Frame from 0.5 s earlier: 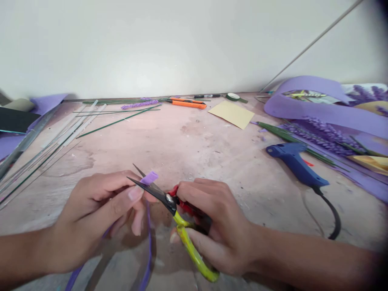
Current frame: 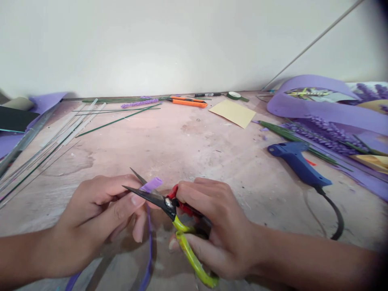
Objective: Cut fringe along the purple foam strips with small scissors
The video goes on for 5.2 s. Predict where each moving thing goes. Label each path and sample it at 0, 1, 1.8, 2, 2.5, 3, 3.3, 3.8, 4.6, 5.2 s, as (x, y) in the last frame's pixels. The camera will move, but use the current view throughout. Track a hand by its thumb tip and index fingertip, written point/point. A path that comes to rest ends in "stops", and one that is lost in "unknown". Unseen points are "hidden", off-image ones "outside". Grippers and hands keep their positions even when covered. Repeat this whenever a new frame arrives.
scissors with yellow and red handles: (172, 212) (173, 215) (172, 212) (172, 212) (173, 214) (172, 215) (172, 216) (172, 217) (172, 216) (194, 164)
narrow purple foam strip: (144, 189) (145, 191) (145, 187) (145, 187) (141, 189) (145, 194) (145, 194) (145, 194) (148, 194) (124, 168)
left hand: (146, 195)/(140, 237) (147, 194)/(154, 229) (146, 192)/(144, 235) (146, 195)/(138, 243) (141, 194)/(142, 231) (147, 193)/(145, 233) (144, 199)/(142, 236) (146, 199)/(140, 247) (147, 203)/(142, 244) (134, 166)/(136, 186)
right hand: (169, 228)/(187, 223) (171, 234)/(195, 232) (171, 235)/(197, 230) (171, 232)/(195, 227) (172, 231)/(184, 223) (171, 235)/(185, 225) (168, 237)/(181, 225) (168, 239)/(187, 231) (168, 241)/(188, 230) (202, 174)/(186, 194)

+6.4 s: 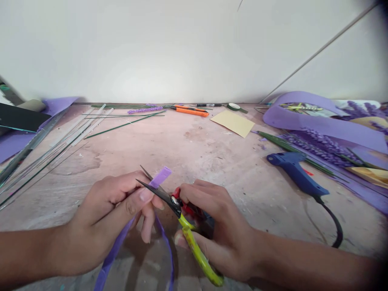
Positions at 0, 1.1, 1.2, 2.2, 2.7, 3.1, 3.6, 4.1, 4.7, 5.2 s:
scissors with yellow and red handles: (178, 210) (184, 214) (186, 218) (183, 215) (182, 216) (183, 217) (185, 221) (183, 220) (184, 215) (182, 215)
narrow purple foam strip: (152, 185) (155, 189) (157, 193) (149, 185) (158, 189) (157, 188) (160, 197) (161, 196) (153, 185) (158, 189)
left hand: (153, 188)/(161, 214) (157, 194)/(168, 216) (160, 200)/(165, 226) (151, 190)/(156, 223) (161, 194)/(162, 237) (158, 193)/(165, 232) (160, 200)/(171, 232) (162, 203)/(172, 234) (152, 192)/(156, 229) (160, 194)/(160, 238)
right hand: (166, 230)/(195, 225) (177, 239)/(210, 233) (178, 250)/(209, 235) (173, 241)/(203, 230) (173, 241)/(204, 232) (178, 247)/(210, 234) (182, 254)/(201, 237) (185, 252)/(200, 237) (176, 238)/(202, 230) (176, 240)/(204, 231)

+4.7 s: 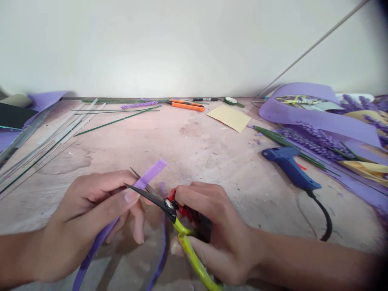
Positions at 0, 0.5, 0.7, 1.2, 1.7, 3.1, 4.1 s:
narrow purple foam strip: (140, 184) (146, 188) (145, 187) (147, 192) (148, 194) (145, 190) (150, 196)
left hand: (138, 192)/(142, 230) (147, 193)/(146, 240) (147, 193)/(154, 224) (145, 202)/(156, 225) (157, 199)/(159, 218) (145, 196)/(143, 243) (149, 201)/(157, 234)
right hand: (162, 239)/(191, 229) (163, 242)/(193, 230) (166, 245)/(198, 233) (164, 249)/(195, 233) (164, 250)/(192, 234) (163, 245)/(186, 229) (167, 248)/(187, 233)

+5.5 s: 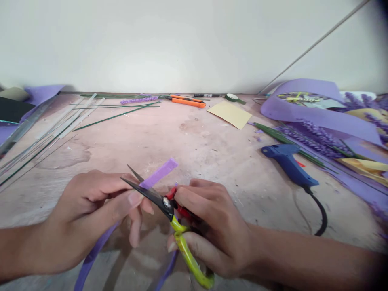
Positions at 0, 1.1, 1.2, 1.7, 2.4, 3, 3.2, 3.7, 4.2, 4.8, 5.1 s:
left hand: (144, 190)/(155, 220) (142, 194)/(146, 232) (140, 191)/(148, 218) (140, 192)/(141, 230) (144, 195)/(142, 229) (146, 195)/(144, 232) (143, 192)/(146, 225) (145, 193)/(145, 230) (141, 189)/(141, 232) (142, 189)/(140, 234) (145, 192)/(144, 234)
right hand: (167, 239)/(181, 227) (167, 232)/(186, 226) (167, 229)/(188, 223) (161, 233)/(181, 219) (163, 237)/(183, 225) (167, 234)/(185, 225) (165, 237)/(184, 225) (166, 232)/(187, 225) (162, 232)/(186, 221) (167, 230)/(182, 224) (164, 235)/(184, 226)

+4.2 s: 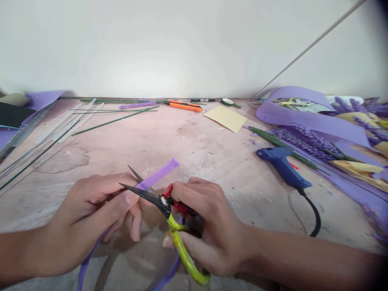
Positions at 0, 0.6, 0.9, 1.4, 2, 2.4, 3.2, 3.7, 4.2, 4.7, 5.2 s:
left hand: (139, 191)/(138, 233) (140, 191)/(138, 235) (142, 194)/(141, 235) (141, 198)/(148, 229) (134, 189)/(135, 225) (139, 191)/(138, 231) (142, 194)/(141, 238) (137, 191)/(138, 228) (141, 192)/(137, 233) (161, 203)/(160, 219) (141, 194)/(137, 235)
right hand: (159, 234)/(182, 222) (164, 231)/(179, 225) (161, 236)/(180, 227) (160, 234)/(178, 225) (159, 232)/(179, 220) (161, 233)/(173, 221) (163, 235)/(178, 225) (163, 231)/(182, 223) (160, 231)/(172, 218) (160, 232)/(173, 219) (162, 234)/(180, 226)

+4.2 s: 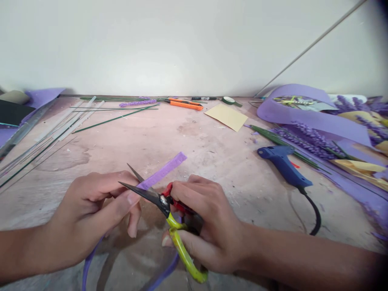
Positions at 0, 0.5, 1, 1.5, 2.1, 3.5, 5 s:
left hand: (141, 191)/(137, 231) (162, 201)/(161, 217) (141, 192)/(137, 233) (143, 197)/(148, 225) (135, 187)/(136, 223) (138, 185)/(137, 222) (142, 191)/(148, 222)
right hand: (160, 229)/(173, 216) (160, 230)/(173, 218) (162, 232)/(181, 225) (162, 238)/(182, 227) (159, 232)/(179, 221) (161, 227)/(184, 220) (163, 228)/(183, 223)

